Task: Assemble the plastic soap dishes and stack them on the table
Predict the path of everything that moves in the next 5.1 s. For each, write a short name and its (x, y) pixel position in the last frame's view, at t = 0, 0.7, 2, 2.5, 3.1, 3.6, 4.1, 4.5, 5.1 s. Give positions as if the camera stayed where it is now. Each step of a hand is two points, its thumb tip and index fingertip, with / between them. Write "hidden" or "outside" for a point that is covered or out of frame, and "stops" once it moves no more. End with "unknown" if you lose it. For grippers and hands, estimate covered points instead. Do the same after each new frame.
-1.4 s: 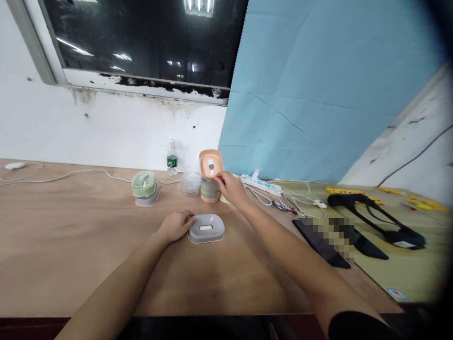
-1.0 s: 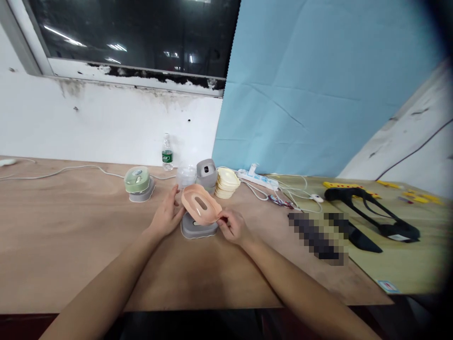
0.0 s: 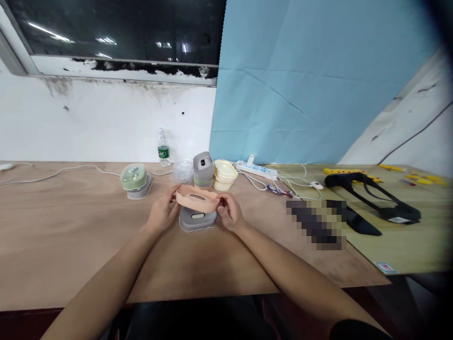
peach slotted soap dish tray: (197, 198) (198, 208) (171, 190) (179, 190) (178, 195) (184, 193) stops
left hand: (179, 201)/(179, 185) (183, 202)/(186, 197) (160, 187)/(156, 182) (165, 194)/(162, 183) (170, 199)/(165, 188) (175, 200)/(173, 190) (180, 203)/(181, 195) (190, 219)/(190, 201) (190, 230)/(193, 201)
right hand: (218, 207)/(215, 198) (214, 199)/(219, 212) (224, 190)/(222, 194) (233, 181)/(239, 172) (231, 183)/(231, 176) (231, 182)/(233, 173) (233, 181)/(231, 176) (229, 182)/(229, 174) (179, 166)/(178, 164)

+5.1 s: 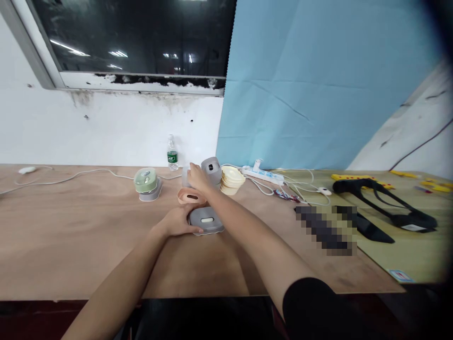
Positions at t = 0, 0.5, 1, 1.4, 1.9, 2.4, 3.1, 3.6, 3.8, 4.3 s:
gray soap dish with cream base: (206, 221) (206, 221) (207, 220) (207, 220) (207, 221) (207, 221) (207, 220) (206, 218) (207, 217) (178, 183)
clear soap dish lid: (188, 174) (191, 173) (186, 177) (208, 202) (208, 214) (207, 215) (207, 215) (206, 214) (207, 212) (177, 177)
left hand: (201, 231)/(203, 204) (202, 231)/(202, 205) (195, 209)/(193, 195) (194, 215)/(194, 191) (200, 225)/(197, 202) (200, 231)/(197, 205) (198, 238)/(197, 203) (197, 234)/(198, 200) (199, 232)/(200, 200) (173, 196)/(160, 176)
right hand: (189, 171)/(188, 168) (191, 172)/(188, 169) (201, 187)/(204, 181) (223, 198)/(222, 194) (217, 205)/(214, 207) (217, 207)/(214, 207) (216, 208)/(214, 209) (217, 207)/(214, 209) (218, 206)/(215, 212) (229, 193)/(219, 201)

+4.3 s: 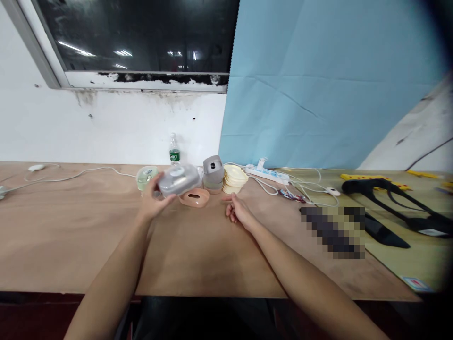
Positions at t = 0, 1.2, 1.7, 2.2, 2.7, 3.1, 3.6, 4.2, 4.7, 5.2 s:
peach slotted soap dish tray: (194, 197) (194, 197) (196, 196) (191, 196) (190, 196) (184, 194) (182, 194) (191, 184) (199, 198) (201, 212)
gray soap dish with cream base: (178, 181) (133, 187) stops
clear soap dish lid: (178, 176) (133, 183) stops
cream soap dish base: (236, 173) (236, 173) (235, 173) (241, 168) (241, 168) (206, 219) (206, 221) (201, 217) (199, 223) (199, 223)
left hand: (174, 194)/(161, 174) (135, 192)/(117, 183) (189, 203)/(192, 196) (191, 209)/(194, 201) (191, 209)/(194, 200) (183, 203)/(184, 197) (181, 201)/(181, 199) (192, 200)/(188, 200) (188, 199)/(189, 198) (188, 213)/(180, 219)
right hand: (231, 193)/(221, 200) (228, 197)/(226, 197) (241, 186)/(245, 177) (240, 185)/(242, 183) (245, 185)/(249, 183) (216, 204)/(216, 205) (216, 204)/(225, 213) (206, 213)/(209, 202) (210, 215)/(212, 189) (213, 223)/(207, 202)

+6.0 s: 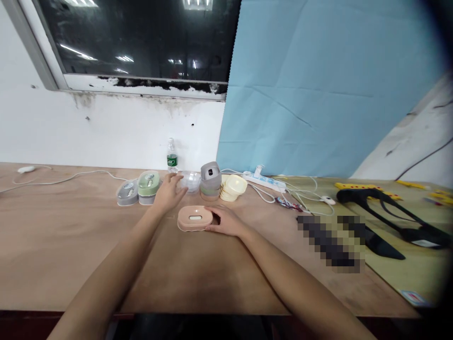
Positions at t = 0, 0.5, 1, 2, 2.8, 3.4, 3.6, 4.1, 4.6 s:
peach slotted soap dish tray: (195, 217) (195, 216) (194, 217) (196, 219) (192, 217) (191, 215) (187, 201) (109, 183) (125, 183)
clear soap dish lid: (190, 178) (190, 177) (189, 193) (196, 213) (192, 213) (191, 211) (187, 197) (108, 179) (125, 179)
left hand: (186, 188)/(182, 177) (187, 179)/(186, 176) (174, 193)/(173, 198) (185, 205)/(183, 211) (181, 207)/(186, 202) (184, 228)/(193, 203) (179, 215)/(183, 192) (124, 188)/(95, 185) (129, 187)/(112, 181)
right hand: (206, 230)/(203, 207) (206, 230)/(203, 207) (207, 225)/(206, 200) (208, 216)/(211, 215) (206, 222)/(205, 207) (207, 219)/(206, 211) stops

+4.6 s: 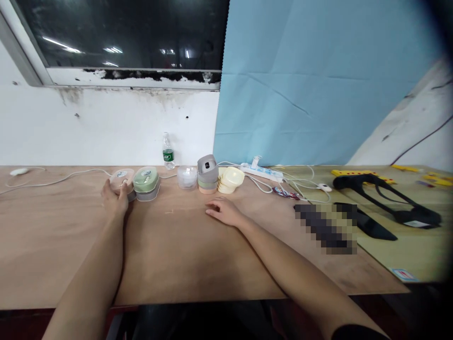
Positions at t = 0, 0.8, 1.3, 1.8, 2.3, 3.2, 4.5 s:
clear soap dish lid: (187, 175) (187, 175) (183, 167) (184, 184) (184, 183) (185, 182) (179, 184)
cream soap dish base: (232, 176) (232, 176) (232, 176) (232, 176) (232, 177) (206, 197) (201, 212)
left hand: (125, 185)/(108, 180) (189, 185)/(186, 173) (183, 183)/(180, 181) (180, 198)/(176, 195) (185, 201)/(181, 201) (183, 199)/(180, 198) (177, 194)/(172, 194)
right hand: (207, 212)/(206, 205) (207, 212)/(206, 206) (207, 211)/(206, 205) (217, 198)/(215, 195) (235, 187)/(236, 183) (220, 200)/(220, 200) (217, 207)/(207, 202)

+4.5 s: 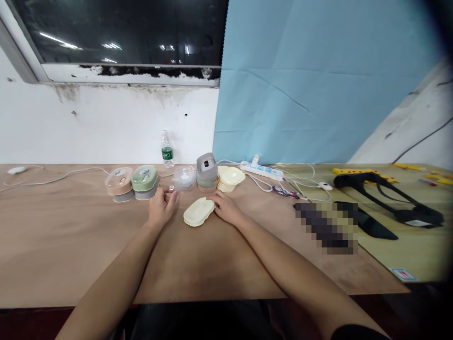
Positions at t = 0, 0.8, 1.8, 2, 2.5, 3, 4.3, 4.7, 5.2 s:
clear soap dish lid: (177, 182) (175, 186) (168, 192) (168, 194) (168, 194) (168, 194) (168, 194) (172, 196) (184, 192)
cream soap dish base: (199, 212) (195, 211) (188, 217) (188, 217) (188, 217) (188, 217) (201, 226) (205, 217) (192, 222)
gray slotted soap dish tray: (206, 162) (206, 162) (205, 164) (204, 163) (189, 202) (193, 200) (200, 212) (205, 205) (191, 209)
left hand: (175, 193)/(171, 193) (161, 182)/(160, 189) (181, 197)/(177, 196) (184, 198)/(180, 197) (181, 198)/(176, 181) (185, 199)/(181, 196) (187, 203)/(184, 199) (177, 203)/(178, 197) (174, 190)/(170, 189)
right hand: (216, 205)/(206, 200) (213, 208)/(205, 207) (211, 173)/(210, 169) (213, 171)/(211, 172) (209, 209)/(207, 209) (213, 198)/(210, 198) (211, 204)/(217, 214) (218, 200)/(222, 210) (207, 205)/(211, 209)

